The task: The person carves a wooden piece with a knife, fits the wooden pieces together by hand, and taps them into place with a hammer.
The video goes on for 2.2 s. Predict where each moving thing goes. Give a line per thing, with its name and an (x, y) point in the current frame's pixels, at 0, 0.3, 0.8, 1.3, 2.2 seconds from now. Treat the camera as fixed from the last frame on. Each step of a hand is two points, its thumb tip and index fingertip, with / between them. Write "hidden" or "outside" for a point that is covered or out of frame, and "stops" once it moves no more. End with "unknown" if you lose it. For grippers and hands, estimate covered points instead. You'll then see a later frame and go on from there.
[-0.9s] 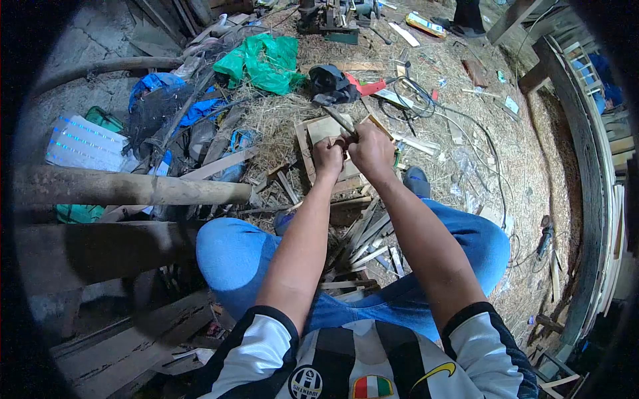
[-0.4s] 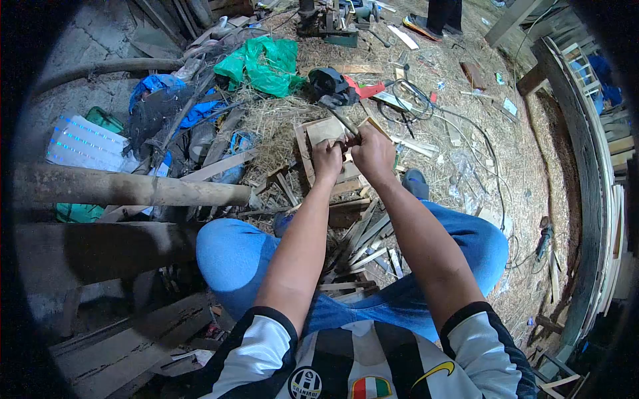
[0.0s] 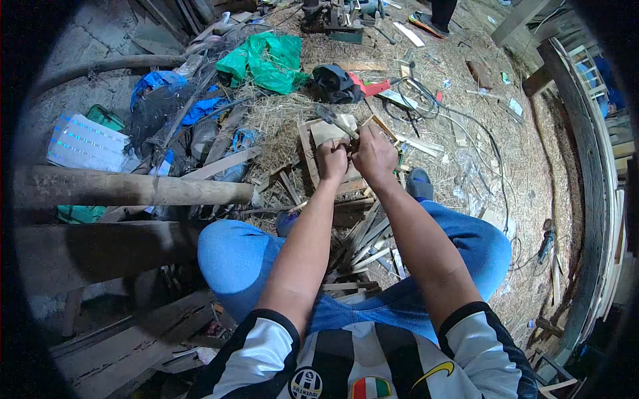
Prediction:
hammer with wooden handle: (340, 124) (340, 127) (355, 127) (371, 126) (352, 116)
right hand: (356, 146)/(360, 134) (353, 145)/(359, 136) (367, 145)/(372, 130) (364, 142)/(375, 146) (362, 138)/(366, 134)

